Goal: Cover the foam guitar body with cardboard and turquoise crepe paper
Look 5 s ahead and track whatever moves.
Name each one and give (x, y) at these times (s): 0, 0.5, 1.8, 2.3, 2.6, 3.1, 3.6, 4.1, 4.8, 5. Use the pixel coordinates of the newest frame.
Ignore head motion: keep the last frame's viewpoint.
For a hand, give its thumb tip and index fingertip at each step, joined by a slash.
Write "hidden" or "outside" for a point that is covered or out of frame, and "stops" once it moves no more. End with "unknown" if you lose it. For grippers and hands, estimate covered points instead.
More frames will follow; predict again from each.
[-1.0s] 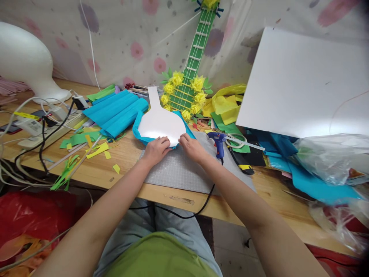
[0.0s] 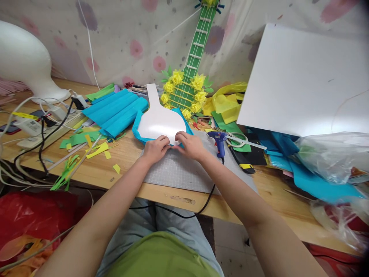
left hand: (171, 146)/(168, 146) (171, 145)/(168, 147) (168, 144)/(165, 145) (177, 146)/(175, 137) (176, 145)/(174, 139) (178, 147)/(175, 135) (179, 145)/(175, 136) (181, 143)/(175, 138) (179, 144)/(175, 139) (176, 147)/(176, 139)
right hand: (174, 144)/(176, 141) (175, 142)/(176, 142) (175, 141)/(175, 142) (177, 142)/(177, 143) (176, 142)/(177, 143) (182, 147)/(181, 142) (182, 139)/(181, 140) (180, 138)/(179, 139) (181, 125)/(185, 123) (177, 128)/(179, 127)

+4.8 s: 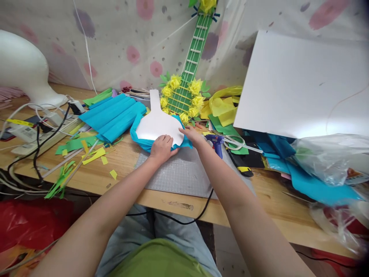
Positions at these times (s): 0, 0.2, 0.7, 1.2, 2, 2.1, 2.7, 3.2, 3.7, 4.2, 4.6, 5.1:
left hand: (177, 148)/(173, 143) (174, 151)/(173, 143) (168, 156)/(175, 142) (165, 155)/(175, 142) (170, 154)/(174, 143) (169, 153)/(174, 144) (171, 149)/(172, 139) (170, 149)/(171, 139) stops
right hand: (178, 129)/(183, 127) (174, 132)/(176, 131) (178, 139)/(182, 134) (186, 148)/(185, 138) (179, 149)/(176, 149) (178, 148)/(176, 148) (174, 144)/(174, 144) (169, 154)/(174, 133) (170, 150)/(176, 128) (173, 154)/(175, 131) (179, 145)/(185, 123) (161, 155)/(160, 134)

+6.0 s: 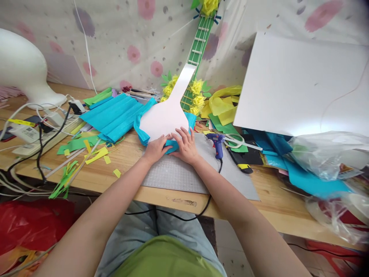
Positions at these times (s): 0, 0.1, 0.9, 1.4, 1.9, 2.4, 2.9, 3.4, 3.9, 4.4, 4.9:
blue hot glue gun: (216, 141) (216, 141) (216, 141) (218, 140) (222, 136) (206, 145) (202, 145) (201, 146) (202, 145) (205, 143) (207, 140)
left hand: (171, 146)/(171, 137) (171, 146)/(172, 136) (184, 142)/(178, 133) (182, 145)/(182, 144) (181, 151)/(182, 149) (180, 151)/(179, 144) (179, 152)/(179, 153) (178, 150)/(178, 151) (177, 149)/(178, 150) (170, 145)/(173, 137) (168, 144)/(171, 135)
right hand: (168, 153)/(171, 134) (170, 151)/(174, 132) (211, 153)/(215, 157) (210, 146)/(216, 146) (214, 142)/(211, 141) (201, 148)/(201, 154) (197, 151)/(201, 155) (196, 151)/(201, 156) (198, 150)/(202, 155) (200, 147)/(205, 153) (202, 143)/(205, 148)

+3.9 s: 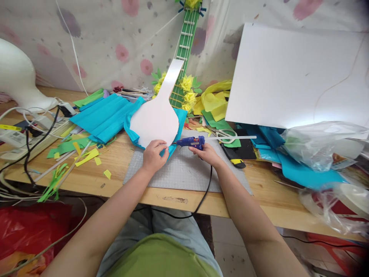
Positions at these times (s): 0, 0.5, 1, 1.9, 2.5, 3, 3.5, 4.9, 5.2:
blue hot glue gun: (192, 142) (195, 140) (197, 137) (199, 133) (199, 131) (199, 131) (209, 134) (205, 138) (205, 138)
left hand: (167, 148)/(168, 149) (161, 144)/(164, 136) (159, 144)/(162, 134) (160, 144)/(162, 134) (160, 144)/(161, 133) (159, 144)/(162, 133) (162, 145)/(161, 134) (174, 157)/(170, 137) (172, 157)/(170, 137)
right hand: (188, 147)/(194, 153) (190, 145)/(196, 150) (192, 141)/(196, 146) (193, 136)/(198, 144) (194, 133)/(195, 140) (193, 133)/(196, 141) (202, 136)/(202, 143) (179, 141)/(181, 147) (179, 140)/(181, 145)

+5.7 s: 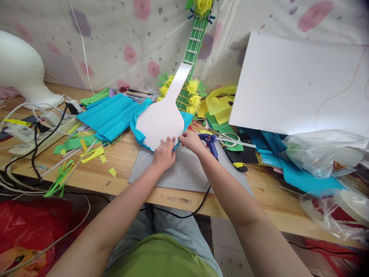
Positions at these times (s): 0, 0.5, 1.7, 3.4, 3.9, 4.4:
left hand: (173, 151)/(178, 141) (177, 149)/(174, 140) (174, 140)/(173, 141) (172, 148)/(172, 148) (157, 129)/(157, 126) (152, 119)/(147, 111)
right hand: (180, 138)/(180, 143) (179, 136)/(178, 141) (183, 137)/(180, 134) (183, 115)/(183, 125) unknown

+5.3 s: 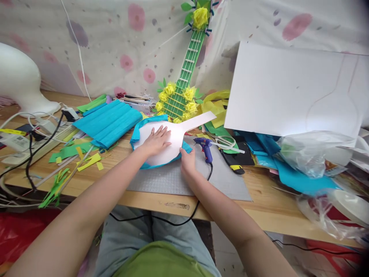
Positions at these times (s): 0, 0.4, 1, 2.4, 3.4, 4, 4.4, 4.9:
blue hot glue gun: (205, 145) (205, 145) (205, 145) (205, 145) (205, 144) (203, 135) (197, 143) (197, 145)
left hand: (170, 144)/(172, 133) (171, 150)/(174, 142) (164, 147)/(171, 147) (168, 154)/(169, 148) (170, 151)/(171, 144) (173, 143)/(171, 141) (176, 151)/(172, 139) (169, 147)/(168, 142)

